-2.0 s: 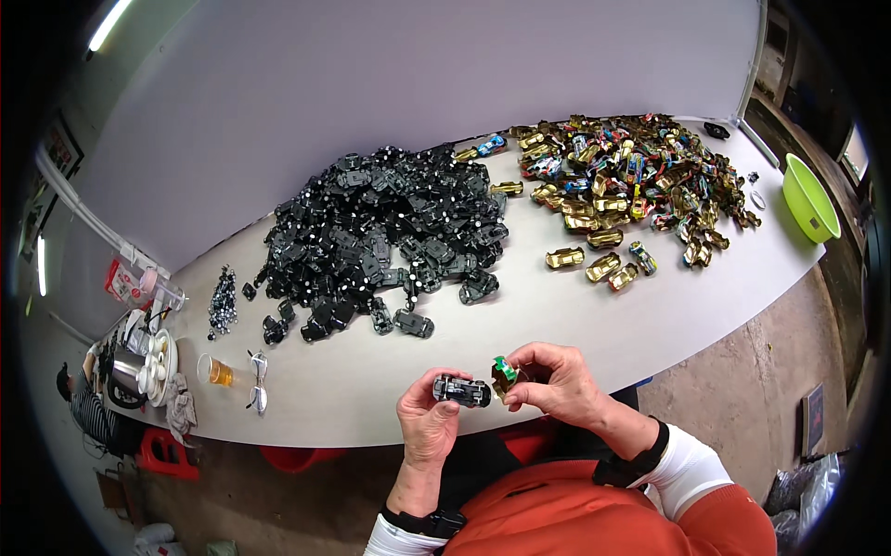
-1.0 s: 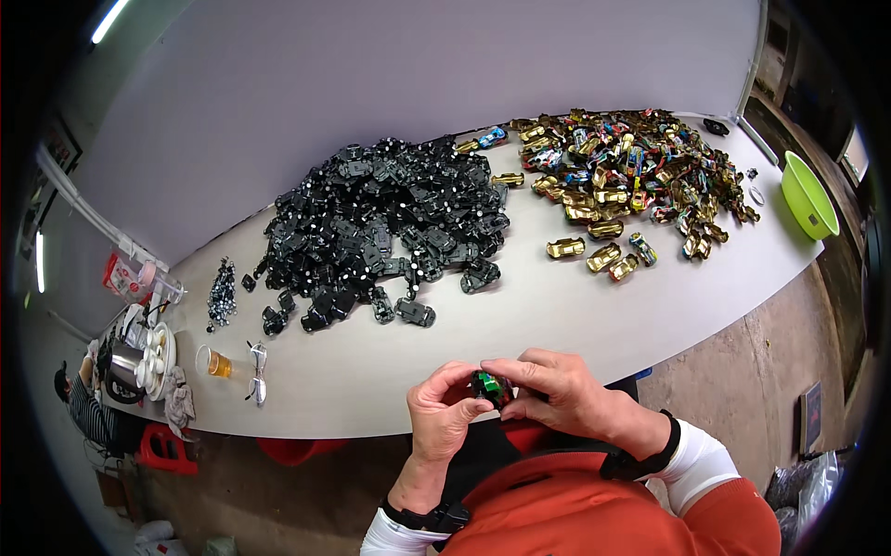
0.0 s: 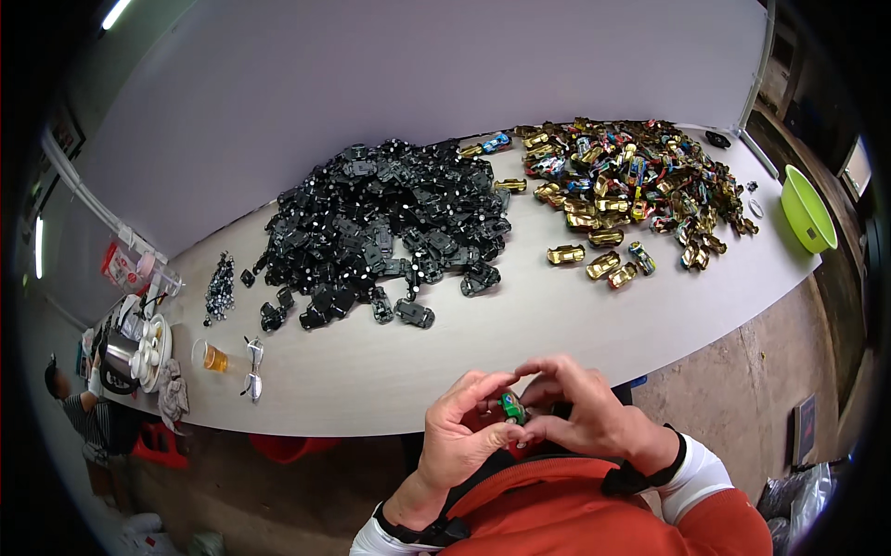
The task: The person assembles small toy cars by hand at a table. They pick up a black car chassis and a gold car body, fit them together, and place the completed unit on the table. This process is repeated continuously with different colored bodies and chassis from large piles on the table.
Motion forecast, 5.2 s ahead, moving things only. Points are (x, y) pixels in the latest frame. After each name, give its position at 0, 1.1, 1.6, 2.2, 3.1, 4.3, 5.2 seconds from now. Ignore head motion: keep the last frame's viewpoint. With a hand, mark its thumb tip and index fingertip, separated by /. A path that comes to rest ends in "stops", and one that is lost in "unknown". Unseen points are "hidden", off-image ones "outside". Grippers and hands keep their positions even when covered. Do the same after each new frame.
black car chassis: (507, 409) (479, 381) (483, 374) (477, 381) (490, 385) hidden hidden
green and gold car body: (514, 407) (476, 372) (482, 366) (483, 371) (498, 376) hidden hidden
black car chassis: (414, 314) (414, 314) (414, 314) (414, 314) (414, 314) (414, 314) (474, 337)
small black-handled screwdriver: hidden hidden hidden (514, 381) hidden hidden (507, 355)
left hand: (523, 424)/(515, 387) (487, 376)/(473, 368) (491, 365)/(475, 363) (483, 383)/(488, 372) (498, 388)/(505, 383) (475, 421)/(481, 414) (457, 344)/(459, 330)
right hand: (523, 426)/(522, 379) (513, 382)/(506, 376) (514, 374)/(507, 377) (519, 378)/(501, 374) (522, 377)/(513, 382) (550, 273)/(550, 265) (487, 330)/(488, 356)

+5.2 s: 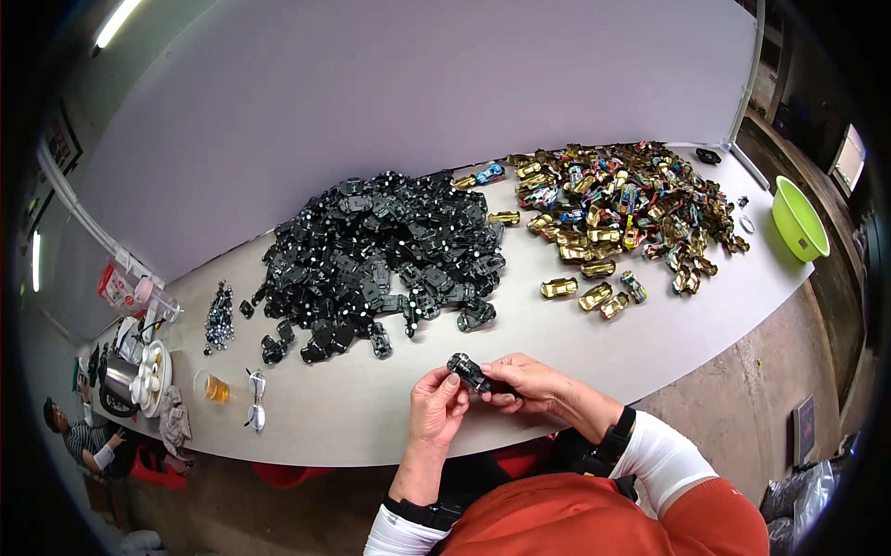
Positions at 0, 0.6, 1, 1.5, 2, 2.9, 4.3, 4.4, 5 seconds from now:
black car chassis: (469, 373) (467, 384) (465, 386) (462, 392) (465, 391) (465, 407) (492, 430) (491, 432) (474, 412)
gold car body with black markings: (558, 288) (558, 290) (530, 338) (528, 341) (528, 341) (512, 402) (489, 418) (487, 421) (475, 404)
small black-handled screwdriver: (501, 388) hidden hidden hidden hidden (536, 394) hidden hidden hidden
left hand: (454, 379)/(455, 365) (456, 389)/(462, 368) (455, 390)/(461, 369) (452, 391)/(461, 371) (454, 391)/(464, 372) (462, 419)/(457, 382) (493, 433)/(490, 402) (491, 432)/(487, 405) (466, 409)/(473, 402)
right hand: (482, 365)/(483, 389) (569, 300)/(565, 292) (539, 328)/(536, 326) (547, 315)/(548, 309) (538, 318)/(538, 310) (512, 414)/(516, 392) (499, 435)/(504, 412) (499, 438)/(505, 418) (520, 403)/(510, 403)

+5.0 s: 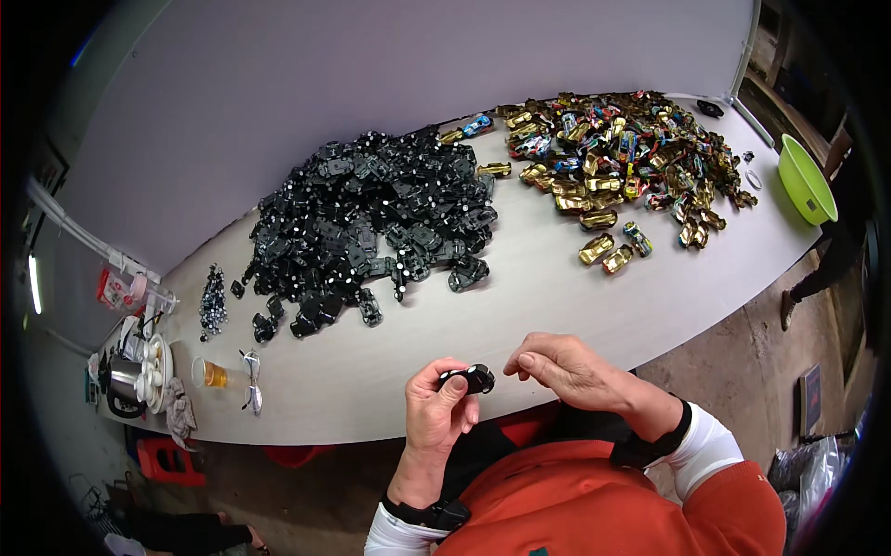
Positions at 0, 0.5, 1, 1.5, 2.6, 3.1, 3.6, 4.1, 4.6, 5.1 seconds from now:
black car chassis: (466, 381) (470, 388) (468, 381) (467, 378) (479, 395) (484, 392) (490, 389) (503, 402) hidden hidden
gold car body with black markings: (469, 371) (472, 379) (467, 373) (467, 370) (484, 387) (486, 385) (489, 383) (507, 395) hidden hidden
small black-handled screwdriver: hidden (512, 391) hidden hidden (510, 391) (521, 376) (531, 362) (541, 347) (535, 337) (529, 326)
left hand: (459, 377)/(467, 369) (470, 386)/(476, 379) (473, 376)/(472, 375) (470, 372)/(468, 372) (488, 395)/(491, 387) (492, 394)/(497, 391) (498, 390)/(506, 390) (510, 405)/(518, 401) (506, 391)/(508, 395) (500, 420)/(506, 411)
right hand: (518, 368)/(508, 369) (518, 391)/(495, 388) (506, 370)/(497, 365) (504, 372)/(497, 378) (511, 389)/(499, 385) (507, 384)/(505, 381) (512, 382)/(513, 383) (542, 345)/(531, 351) (552, 316)/(553, 308) (488, 286)/(492, 260)

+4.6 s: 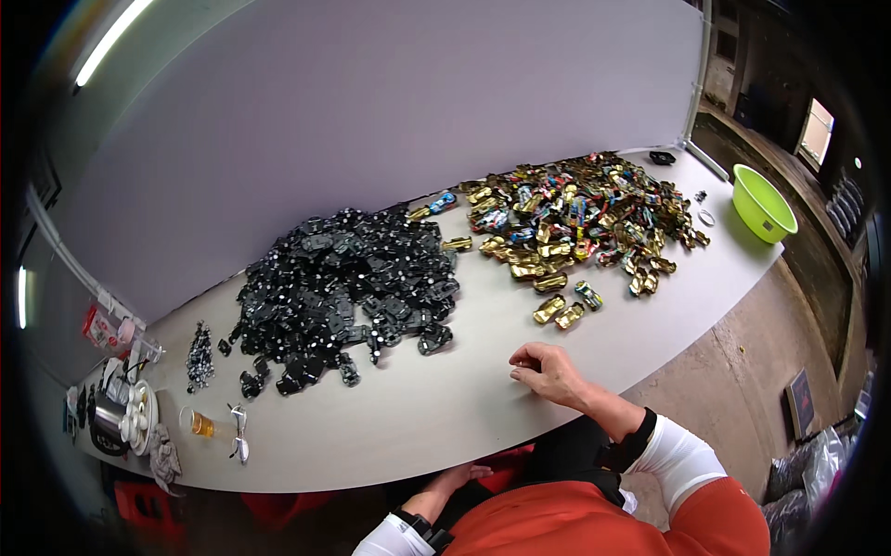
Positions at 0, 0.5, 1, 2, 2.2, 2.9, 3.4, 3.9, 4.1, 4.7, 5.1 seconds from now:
black car chassis: (434, 336) (443, 334) (453, 368) (459, 399) (455, 405) (441, 405) (443, 412) (446, 413) (447, 419) (460, 432) (432, 416)
red, blue and gold car body: (569, 316) (569, 316) (569, 316) (528, 358) (530, 367) (499, 375) (469, 401) (458, 414) (455, 419) (470, 430) (437, 409)
small black-handled screwdriver: (496, 390) (490, 381) (485, 372) hidden hidden hidden hidden hidden hidden hidden hidden
left hand: (479, 445)/(482, 449) (471, 466)/(478, 459) (450, 374)/(444, 352) (447, 404)/(455, 385) (446, 411)/(453, 390) (435, 417)/(435, 388) (446, 426)/(438, 394) (465, 432)/(453, 402) (467, 434)/(454, 404) (465, 422)/(457, 409) (424, 410)/(431, 406)
right hand: (512, 371)/(513, 364) (454, 348)/(456, 325) (465, 388)/(461, 363) (530, 347)/(527, 355) (526, 357)/(526, 353) (504, 380)/(498, 369) (480, 409)/(469, 388) (474, 428)/(453, 396) (474, 430)/(447, 400) (472, 425)/(479, 406) (484, 421)/(467, 415)

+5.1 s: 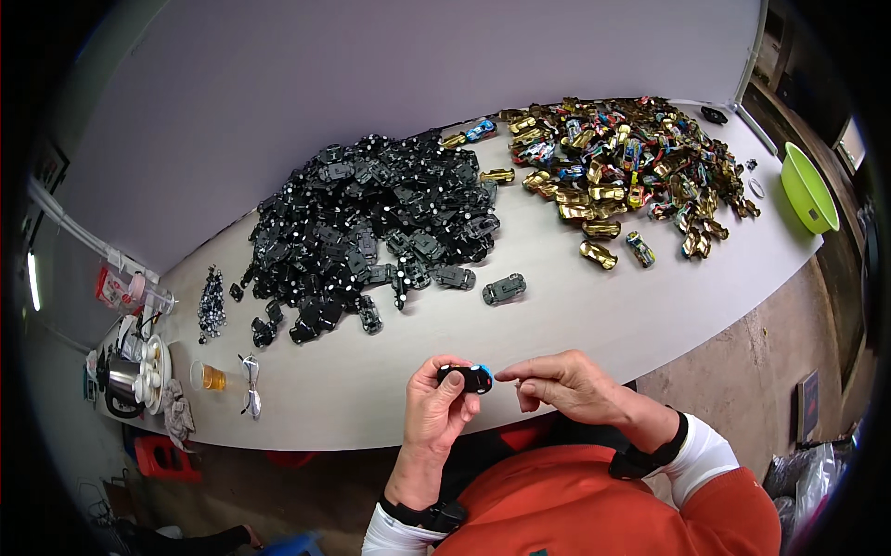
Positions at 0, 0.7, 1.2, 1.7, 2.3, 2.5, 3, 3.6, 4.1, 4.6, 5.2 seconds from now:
black car chassis: (465, 379) (475, 390) (473, 386) (478, 371) (485, 400) (487, 397) (493, 381) (499, 382) hidden hidden hidden
red, blue and gold car body: (471, 370) (479, 379) (476, 375) (482, 362) (497, 392) (499, 389) (499, 370) (502, 371) hidden hidden hidden
black car chassis: (504, 289) (504, 289) (504, 289) (504, 289) (504, 289) (504, 289) (504, 289) (504, 289) (503, 289) (507, 320) (497, 382)
small black-handled screwdriver: hidden hidden hidden hidden (524, 402) (526, 401) hidden hidden hidden (542, 335) hidden
left hand: (455, 370)/(463, 363) (475, 384)/(472, 377) (478, 377)/(471, 376) (488, 372)/(476, 358) (499, 401)/(499, 387) (501, 400)/(501, 387) (500, 382)/(506, 372) (507, 385)/(517, 373) (521, 410)/(512, 397) (474, 345)/(483, 339) (488, 388)/(511, 355)
right hand: (522, 386)/(503, 377) (515, 390)/(511, 390) (510, 380)/(507, 383) (506, 382)/(495, 382) (525, 396)/(517, 389) (527, 397)/(519, 394) (521, 374)/(514, 376) (530, 368)/(528, 376) (529, 294)/(521, 271) (522, 313)/(519, 334) (573, 292)/(573, 278)

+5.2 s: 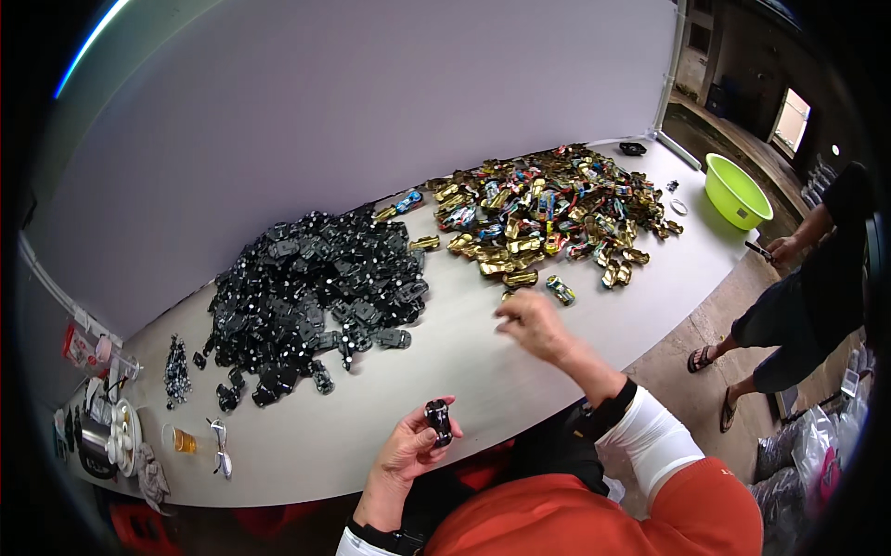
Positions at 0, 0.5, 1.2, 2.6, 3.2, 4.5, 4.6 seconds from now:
black car chassis: (439, 423) (421, 417) (418, 419) (397, 418) (416, 421) (414, 432) (416, 431)
yellow and gold car body: (510, 296) (481, 342) (485, 348) (408, 412) (407, 410) (400, 425) (404, 424)
small black-handled screwdriver: hidden hidden hidden (464, 403) (465, 412) (482, 442) (483, 442)
left hand: (432, 429)/(451, 400) (405, 413)/(433, 395) (404, 423)/(427, 411) (400, 429)/(391, 397) (430, 435)/(412, 404) (437, 448)/(418, 415) (438, 447)/(420, 414)
right hand: (502, 338)/(501, 325) (492, 338)/(496, 329) (503, 337)/(494, 319) (447, 412)/(432, 397) (447, 421)/(431, 397) (458, 442)/(425, 409) (461, 442)/(428, 408)

